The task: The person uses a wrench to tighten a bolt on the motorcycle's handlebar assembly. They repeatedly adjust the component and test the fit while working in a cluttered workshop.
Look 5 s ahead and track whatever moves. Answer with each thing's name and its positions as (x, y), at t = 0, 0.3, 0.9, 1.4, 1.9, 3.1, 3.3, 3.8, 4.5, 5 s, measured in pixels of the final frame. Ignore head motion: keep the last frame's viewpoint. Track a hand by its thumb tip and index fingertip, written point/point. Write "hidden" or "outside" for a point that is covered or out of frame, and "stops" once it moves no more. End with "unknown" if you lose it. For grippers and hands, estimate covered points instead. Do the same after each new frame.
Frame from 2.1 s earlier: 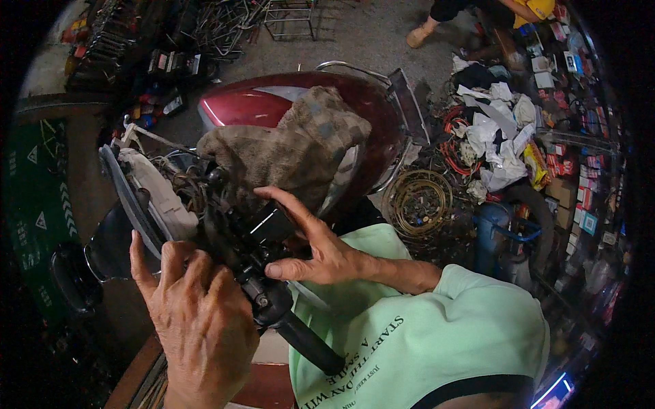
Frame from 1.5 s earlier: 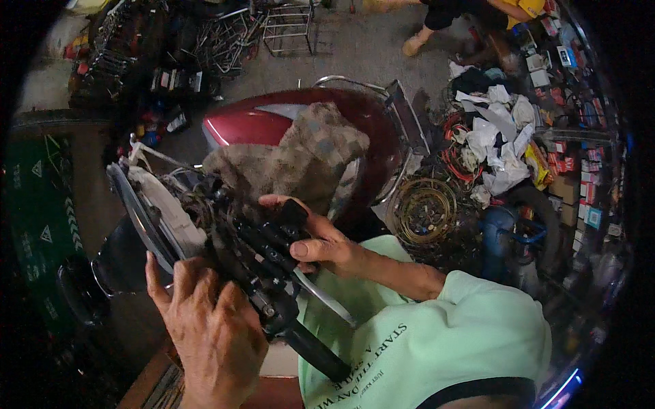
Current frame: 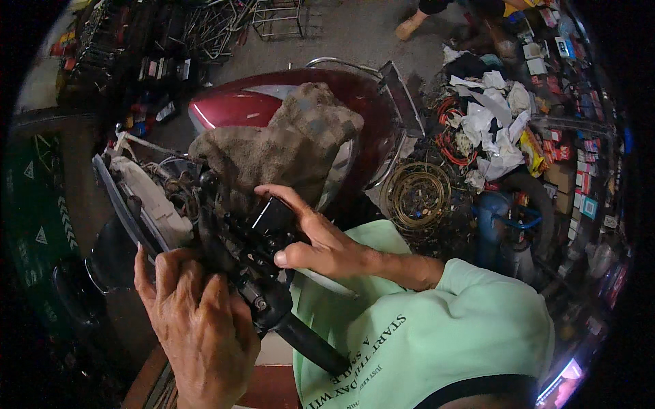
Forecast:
black brake master cylinder with silver lever: (266, 231) (263, 233) (262, 241) (262, 237) (259, 239) (260, 234) (260, 232) (258, 228) (253, 228) (258, 233)
left hand: (225, 305)/(218, 294) (229, 303)/(220, 296) (227, 304)/(219, 292) (229, 310)/(218, 293) (228, 311)/(220, 298) (228, 304)/(218, 292) (226, 301)/(219, 290) (225, 305)/(227, 278) (220, 304)/(219, 282) (224, 303)/(215, 290)
right hand: (277, 262)/(261, 191) (269, 272)/(266, 185) (270, 286)/(261, 193) (266, 279)/(266, 186) (263, 287)/(259, 193) (265, 278)/(257, 192) (268, 276)/(257, 193) (265, 272)/(259, 189) (257, 272)/(259, 185) (260, 275)/(260, 204)

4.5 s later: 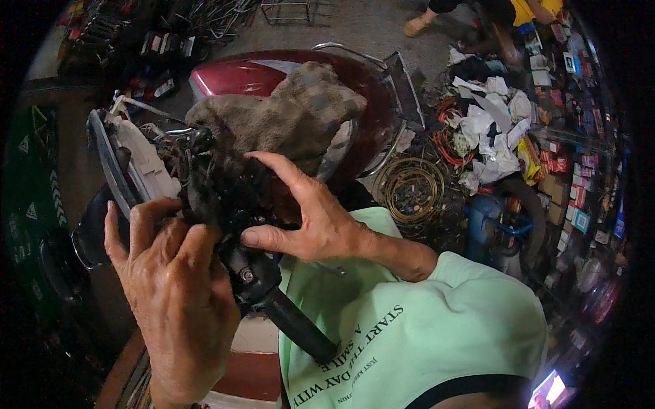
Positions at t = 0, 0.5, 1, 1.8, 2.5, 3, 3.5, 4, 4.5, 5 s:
left hand: (203, 272)/(204, 247) (207, 271)/(199, 255) (207, 264)/(198, 256) (208, 260)/(201, 255) (211, 263)/(199, 261) (210, 267)/(204, 261) (209, 266)/(201, 258) (213, 261)/(203, 255) (211, 267)/(203, 260) (215, 261)/(206, 259)
right hand: (246, 241)/(256, 152) (248, 245)/(255, 172) (248, 238)/(255, 190) (249, 238)/(249, 186) (249, 238)/(259, 188) (248, 244)/(253, 191) (246, 243)/(250, 192) (251, 240)/(256, 186) (250, 243)/(256, 187) (256, 238)/(249, 190)

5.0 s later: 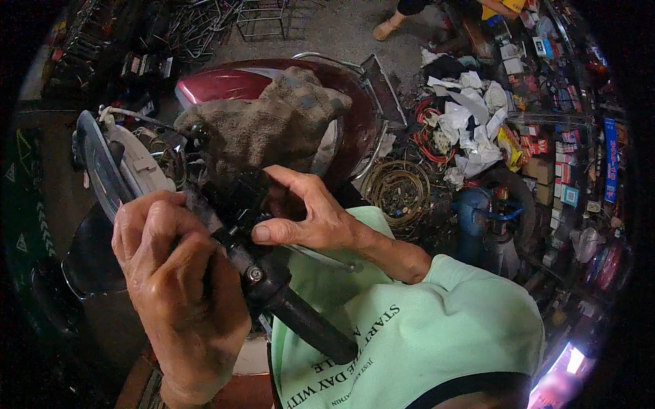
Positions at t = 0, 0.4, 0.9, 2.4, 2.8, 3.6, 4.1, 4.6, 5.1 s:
black brake master cylinder with silver lever: (246, 199) (244, 199) (244, 198) (245, 202) (247, 194) (251, 195) (274, 174) (241, 194) (241, 203)
left hand: (215, 263)/(206, 258) (215, 259)/(212, 247) (216, 266)/(207, 263) (216, 263)/(211, 252) (217, 256)/(214, 247) (215, 260)/(223, 243) (214, 271)/(220, 246) (205, 283)/(213, 234) (206, 293)/(210, 247)
right hand: (256, 238)/(243, 192) (253, 237)/(242, 192) (251, 239)/(249, 189) (252, 247)/(249, 187) (258, 237)/(250, 182) (255, 236)/(252, 184) (291, 189)/(267, 153) (247, 235)/(234, 180) (244, 249)/(225, 217)

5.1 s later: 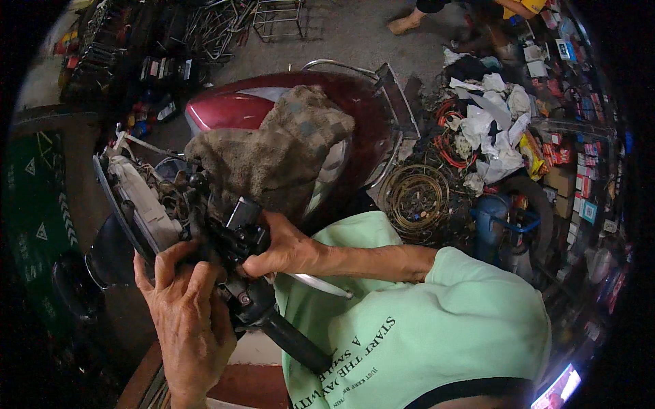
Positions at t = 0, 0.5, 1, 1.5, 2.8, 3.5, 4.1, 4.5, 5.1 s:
left hand: (210, 307)/(213, 272) (214, 299)/(213, 268) (217, 297)/(216, 265) (217, 298)/(210, 265) (211, 307)/(213, 279) (211, 297)/(216, 275) stops
right hand: (244, 270)/(230, 239) (241, 266)/(225, 239) (239, 270)/(224, 242) (236, 270)/(222, 227) (245, 275)/(224, 212) (261, 266)/(224, 210) (277, 247)/(228, 211) (270, 238)/(231, 209) (260, 266)/(236, 197)

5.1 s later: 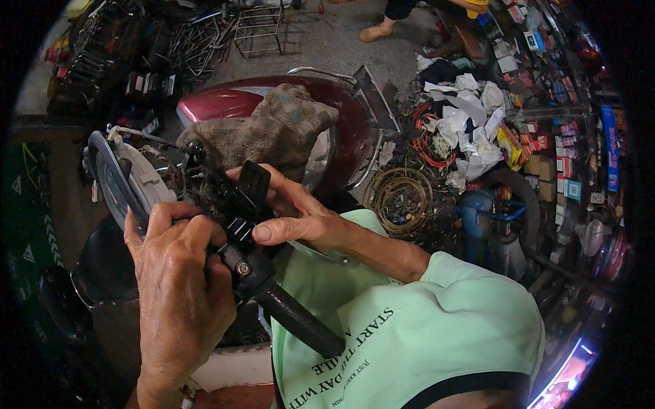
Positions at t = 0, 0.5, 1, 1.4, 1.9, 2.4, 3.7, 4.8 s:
black brake master cylinder with silver lever: (247, 198) (241, 195) (239, 196) (238, 199) (235, 198) (234, 207) (244, 205) (246, 207)
left hand: (207, 272)/(211, 250) (202, 271)/(204, 238) (196, 251)/(207, 237) (200, 270)/(194, 251) (207, 267)/(198, 262) (206, 281)/(197, 263) (219, 274)/(210, 273) (217, 270)/(208, 270)
right hand: (256, 238)/(230, 176) (245, 240)/(227, 172) (249, 221)/(226, 182) (243, 232)/(226, 184) (240, 233)/(224, 191) (239, 242)/(225, 190) (261, 220)/(228, 185) (256, 239)/(230, 186)

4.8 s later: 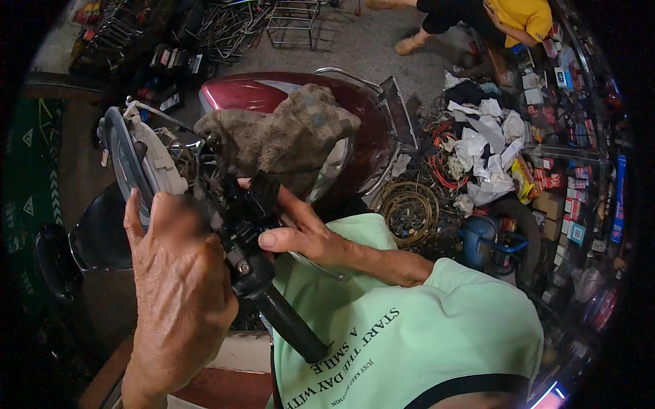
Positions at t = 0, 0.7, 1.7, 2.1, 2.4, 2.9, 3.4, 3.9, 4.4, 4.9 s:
black brake master cylinder with silver lever: (256, 206) (252, 202) (253, 206) (255, 206) (251, 212) (250, 207) (249, 206) (249, 205) (246, 214) (228, 203)
left hand: (219, 265)/(211, 264) (221, 266)/(208, 269) (206, 252)/(209, 239) (206, 256)/(208, 248) (209, 255)/(206, 248) (204, 260)/(208, 252) (205, 261)/(209, 251) (206, 262)/(212, 241) (236, 258)/(232, 251) (217, 247)/(205, 228)
right hand: (261, 239)/(242, 181) (259, 232)/(237, 180) (262, 229)/(241, 178) (264, 222)/(241, 195) (262, 228)/(238, 192) (253, 236)/(232, 188) (247, 236)/(233, 186) (247, 233)/(233, 188) (238, 241)/(233, 199) (215, 227)/(207, 215)

